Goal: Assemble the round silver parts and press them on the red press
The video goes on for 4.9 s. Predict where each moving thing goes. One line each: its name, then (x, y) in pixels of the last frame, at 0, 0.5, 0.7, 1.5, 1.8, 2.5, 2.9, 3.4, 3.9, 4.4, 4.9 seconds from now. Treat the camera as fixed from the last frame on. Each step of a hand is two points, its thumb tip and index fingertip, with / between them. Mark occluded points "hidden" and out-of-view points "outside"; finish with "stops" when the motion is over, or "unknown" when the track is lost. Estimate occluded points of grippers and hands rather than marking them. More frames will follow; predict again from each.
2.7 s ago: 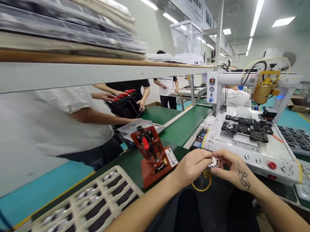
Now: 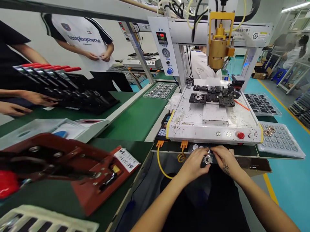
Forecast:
round silver watch case: (208, 159) (200, 161) (200, 161) (207, 162) (200, 166) (209, 174) (200, 158) (196, 160) (197, 167) (230, 212) (222, 217)
clear plastic sheet: (200, 150) (199, 152) (203, 152) (203, 152) (204, 157) (231, 171) (231, 171) (200, 151) (204, 159) (260, 186) hidden
left hand: (130, 168)/(132, 160) (126, 171)/(130, 162) (125, 171)/(129, 163) (130, 170)/(131, 162) (123, 170)/(127, 162) (123, 171)/(126, 164) (124, 168)/(125, 160) (120, 170)/(122, 161) (118, 172)/(122, 166) (131, 194)/(135, 186) (129, 188)/(129, 178)
right hand: (139, 156)/(133, 154) (132, 159)/(128, 155) (135, 164)/(130, 164) (135, 156)/(129, 157) (129, 157)/(126, 155) (161, 120)/(161, 122) (130, 156)/(125, 157) (125, 157)/(123, 153) (127, 166)/(125, 166) (172, 162)/(172, 164) unknown

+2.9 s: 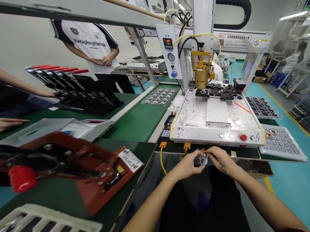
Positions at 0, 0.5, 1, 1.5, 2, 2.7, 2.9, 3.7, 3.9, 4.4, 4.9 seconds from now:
round silver watch case: (203, 160) (199, 162) (200, 170) (231, 216) (217, 220) (213, 182) (201, 173) (185, 164) stops
small round silver disc: hidden hidden hidden hidden hidden (230, 179) (212, 169) (194, 162) (188, 163) (184, 165) (185, 161)
clear plastic sheet: (206, 151) (202, 153) (207, 161) (263, 190) hidden hidden hidden (201, 157) stops
left hand: (126, 169)/(128, 161) (122, 171)/(125, 163) (121, 174)/(125, 167) (133, 196)/(137, 188) (131, 189)/(132, 179) (136, 182)/(133, 170) (128, 179)/(130, 172) (122, 182)/(127, 172) (123, 183)/(127, 172) (123, 185)/(127, 174) (128, 187)/(127, 175)
right hand: (133, 158)/(128, 158) (127, 158)/(125, 154) (130, 167)/(127, 168) (173, 165)/(174, 167) unknown

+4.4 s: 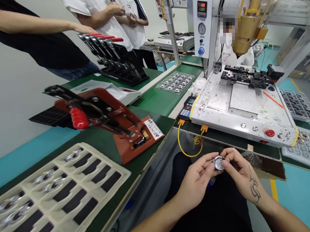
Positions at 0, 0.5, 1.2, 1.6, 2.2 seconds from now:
round silver watch case: (218, 163) (219, 162) (217, 159) (208, 160) (177, 106)
small round silver disc: (219, 164) (219, 161) (211, 151) (202, 149) (173, 103)
left hand: (140, 166)/(144, 157) (143, 169)/(143, 159) (136, 164)/(135, 163) (129, 165)/(128, 166) outside
right hand: (146, 163)/(149, 170) (145, 165)/(150, 171) (134, 161)/(138, 164) (131, 172)/(122, 158) (101, 140)/(100, 130)

